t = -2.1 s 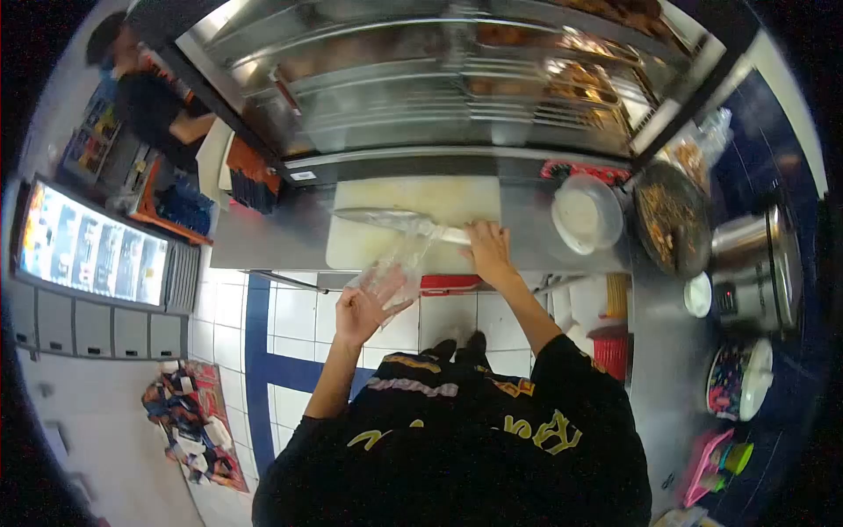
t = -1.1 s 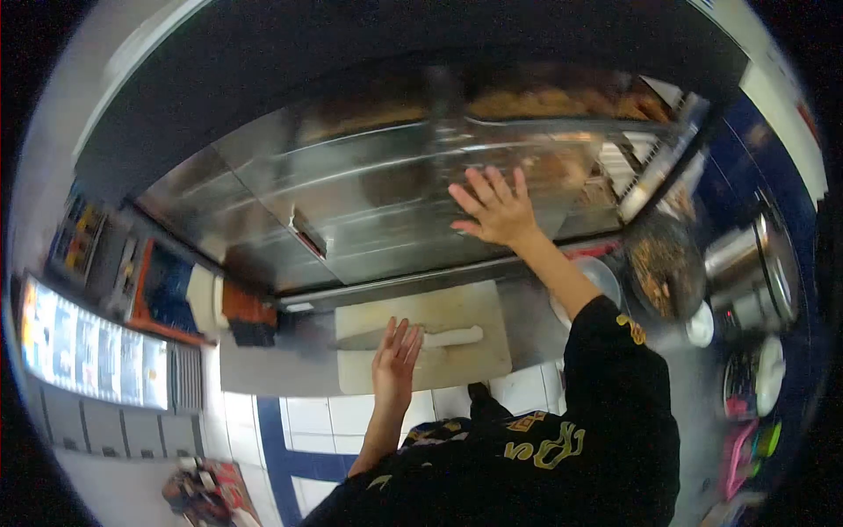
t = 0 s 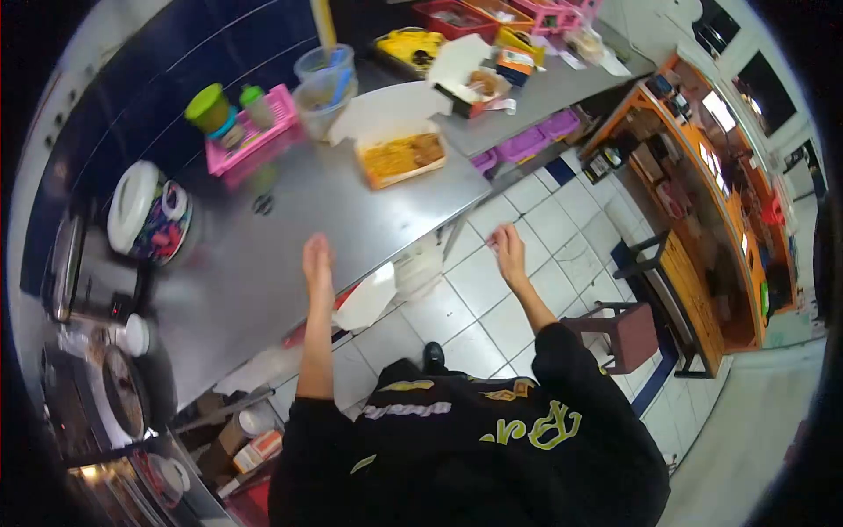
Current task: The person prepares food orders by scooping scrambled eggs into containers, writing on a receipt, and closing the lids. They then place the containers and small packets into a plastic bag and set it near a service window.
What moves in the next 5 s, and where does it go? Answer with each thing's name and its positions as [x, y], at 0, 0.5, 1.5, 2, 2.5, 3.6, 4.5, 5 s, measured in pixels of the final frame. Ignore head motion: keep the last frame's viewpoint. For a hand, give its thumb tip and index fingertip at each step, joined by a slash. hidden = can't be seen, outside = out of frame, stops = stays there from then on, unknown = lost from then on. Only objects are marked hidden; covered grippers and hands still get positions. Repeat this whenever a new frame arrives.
takeaway box of noodles: [400, 155] [414, 136] [410, 145] stops
small clear packet of greens: hidden hidden hidden hidden [446, 33] [480, 45] [466, 71] [466, 71]
left hand: [320, 242]/[320, 235] [380, 139]/[379, 143] [526, 114]/[508, 109] [522, 117]/[503, 106] [525, 114]/[498, 99] [519, 116]/[496, 105] [441, 22]/[428, 19] [440, 45]/[439, 48]
right hand: [500, 228]/[495, 234] [454, 135]/[451, 117] [513, 114]/[507, 104] [447, 15]/[444, 13] [448, 36]/[445, 32] [485, 45]/[474, 39] [424, 44]/[423, 42] [427, 47]/[423, 48]

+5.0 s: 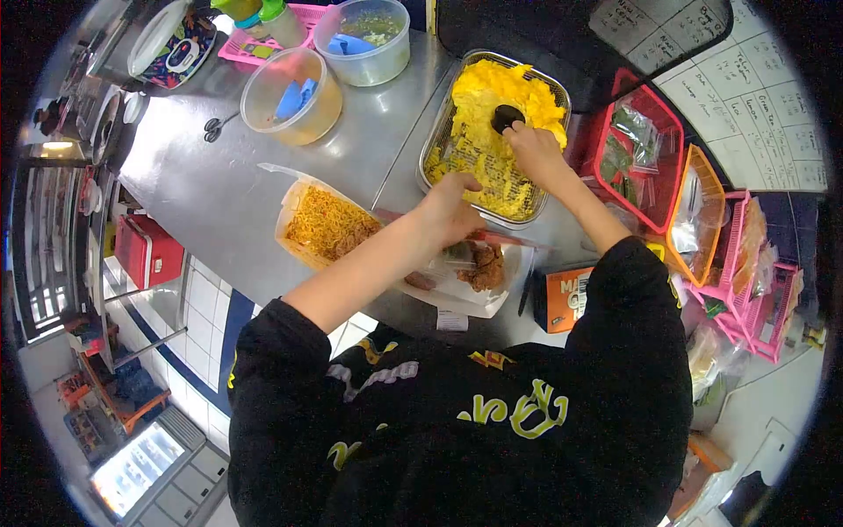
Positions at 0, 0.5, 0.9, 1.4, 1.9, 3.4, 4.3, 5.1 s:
black serving scoop: [507, 120] [500, 172] [499, 202] [527, 176] [479, 289] [529, 135] [512, 201] [509, 202]
left hand: [482, 181]/[497, 175] [470, 175]/[489, 168] [482, 193]/[480, 179] [470, 147]/[478, 146] [474, 157]/[483, 136] [502, 176]/[503, 178] [485, 184]/[485, 187] [476, 167]/[483, 177]
right hand: [518, 146]/[512, 139] [528, 193]/[520, 184] [536, 220]/[524, 212] [552, 188]/[550, 185] [503, 318]/[498, 309] [539, 159]/[533, 153] [540, 196]/[534, 191] [544, 209]/[538, 203]

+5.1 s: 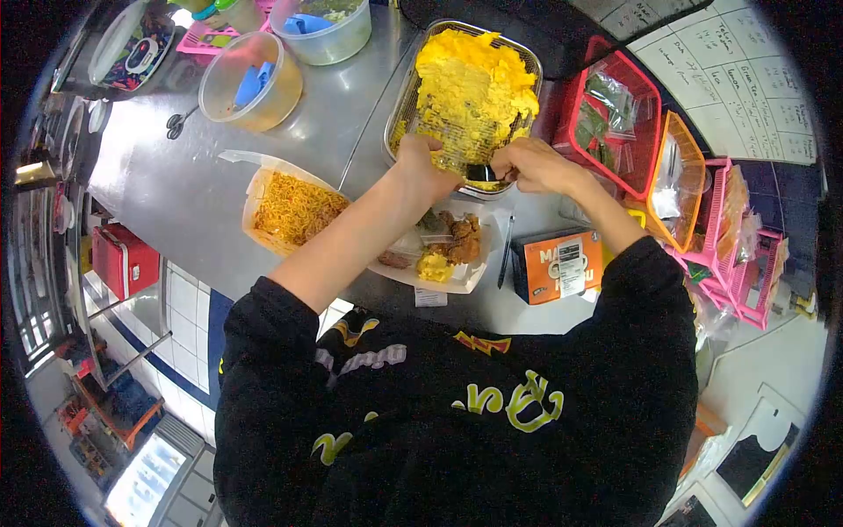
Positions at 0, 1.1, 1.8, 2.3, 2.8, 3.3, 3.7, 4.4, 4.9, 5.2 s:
white paper receipt: [431, 296] [431, 296] [431, 296] [431, 296] [431, 296] [431, 308] [430, 313] [421, 313] [419, 310] [427, 306]
black serving scoop: [481, 173] [280, 219] [290, 227] [289, 241] [296, 222] [414, 140] [414, 140] hidden hidden hidden
black pen: [506, 256] [506, 256] [506, 256] [506, 256] [506, 256] [506, 256] [503, 254] [475, 316] [452, 336] [467, 333]
left hand: [444, 138]/[453, 148] [240, 255]/[254, 247] [318, 298]/[320, 289] [419, 315]/[429, 294] [419, 316]/[429, 299] [421, 312]/[424, 294] [421, 321]/[417, 287] [420, 325]/[410, 299] [418, 330]/[414, 291] [393, 359]/[389, 350]
right hand: [518, 178]/[511, 172] [312, 248]/[304, 234] [315, 263]/[315, 247] [314, 267]/[306, 264] [320, 255]/[310, 246] [546, 234]/[559, 214] [499, 276]/[507, 267] [471, 322]/[468, 317] [444, 333]/[440, 329] [459, 330]/[455, 321]

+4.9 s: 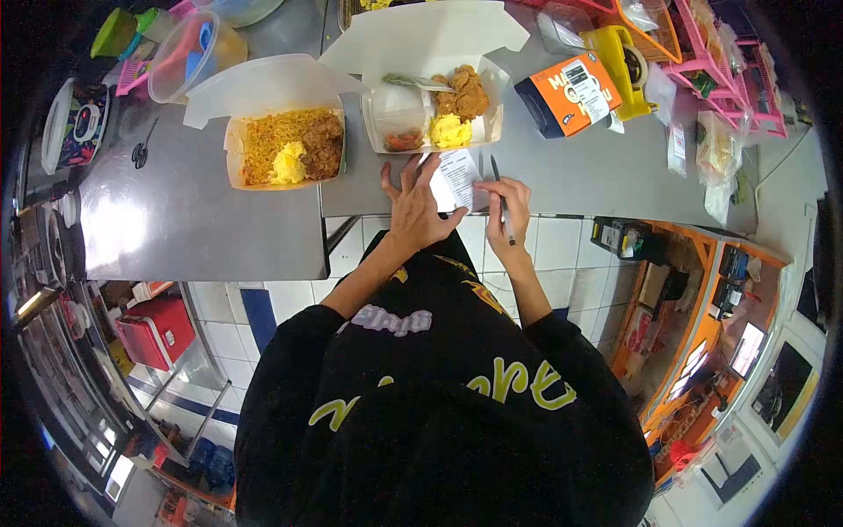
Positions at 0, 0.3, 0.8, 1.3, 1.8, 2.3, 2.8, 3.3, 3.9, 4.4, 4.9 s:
white paper receipt: [453, 180] [460, 173] [454, 180] [455, 181] [461, 177] [462, 181] [460, 180] [460, 179] [461, 179] [471, 178] [467, 172]
black pen: [502, 200] [516, 193] [500, 183] [497, 183] [500, 187] [510, 188] [492, 199] [496, 203] [493, 206] [523, 199] [491, 204]
left hand: [462, 209]/[439, 158] [449, 253]/[440, 242] [457, 196]/[446, 167] [456, 196]/[443, 164] [459, 200]/[445, 165] [463, 203]/[450, 167] [465, 208]/[449, 164] unknown
right hand: [492, 191]/[485, 188] [506, 184]/[498, 177] [489, 176]/[489, 169] [483, 176]/[485, 176] [491, 179]/[492, 170] [501, 187]/[502, 179] [481, 194]/[481, 189] [482, 198]/[482, 194] [481, 200]/[483, 196] [511, 191]/[513, 185] [481, 196]/[481, 190]

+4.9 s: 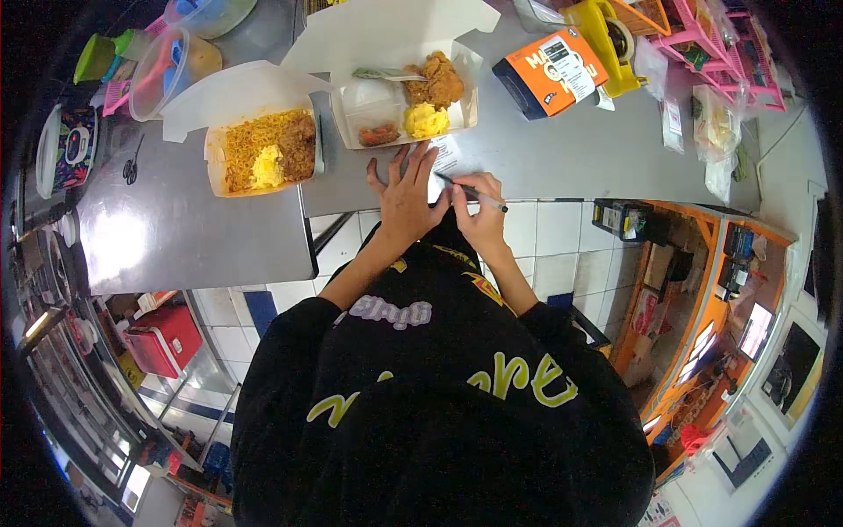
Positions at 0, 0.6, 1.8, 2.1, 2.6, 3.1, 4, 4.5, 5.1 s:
black pen: [472, 192] [489, 189] [486, 197] [491, 196] [487, 114] stops
left hand: [446, 190]/[433, 151] [448, 191]/[435, 151] [451, 193]/[434, 152] [448, 192]/[433, 151] [423, 187]/[413, 159] [341, 95]/[320, 80] [330, 51]/[330, 40] [332, 99]/[343, 67] [320, 121]/[340, 101]
right hand: [460, 184]/[460, 178] [477, 183]/[478, 180] [471, 192]/[473, 189] [474, 192]/[476, 188] [523, 132]/[535, 106] [466, 53]/[466, 48] [462, 50]/[468, 36] [464, 96]/[454, 60] [450, 132]/[452, 102]

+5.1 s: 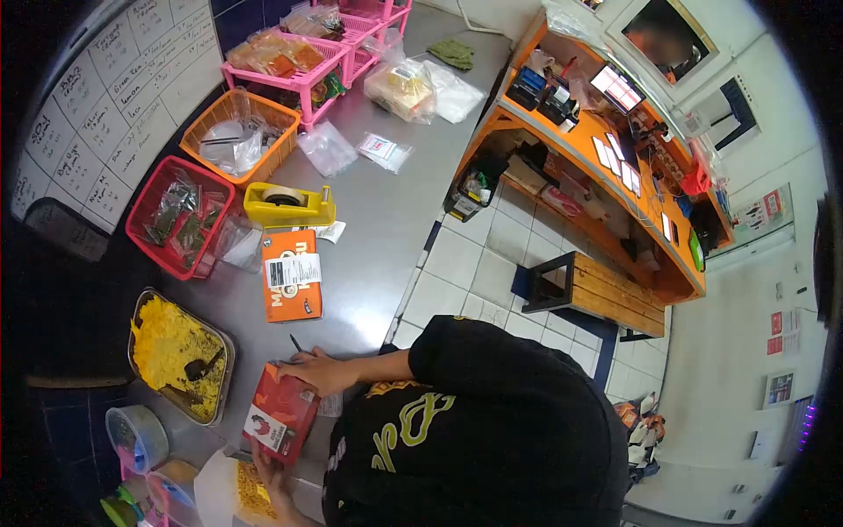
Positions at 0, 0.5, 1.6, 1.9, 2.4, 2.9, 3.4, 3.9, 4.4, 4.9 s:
red fried chicken meal box: [281, 412] [282, 416] [276, 397] [273, 393] [273, 401] [270, 402] [270, 404] [275, 400] [270, 398] [268, 405]
white paper receipt: [331, 404] [331, 404] [331, 404] [331, 404] [331, 404] [301, 375] [309, 364] [283, 380] [279, 396] [273, 400]
left hand: [263, 461]/[256, 440] [308, 445]/[257, 418] [306, 402]/[270, 411] [302, 398]/[268, 412] [298, 394]/[267, 410] [301, 401]/[279, 390] [304, 394]/[279, 394] [281, 381]/[253, 402] [273, 395]/[255, 406] [278, 396]/[247, 418]
right hand: [303, 396]/[284, 383] [321, 401]/[264, 406] [312, 186]/[313, 191] [319, 177]/[314, 185] [324, 290]/[318, 291] [292, 369]/[268, 358] [311, 366]/[299, 353] [342, 294]/[322, 292] [318, 182]/[317, 189] [268, 288]/[264, 289]

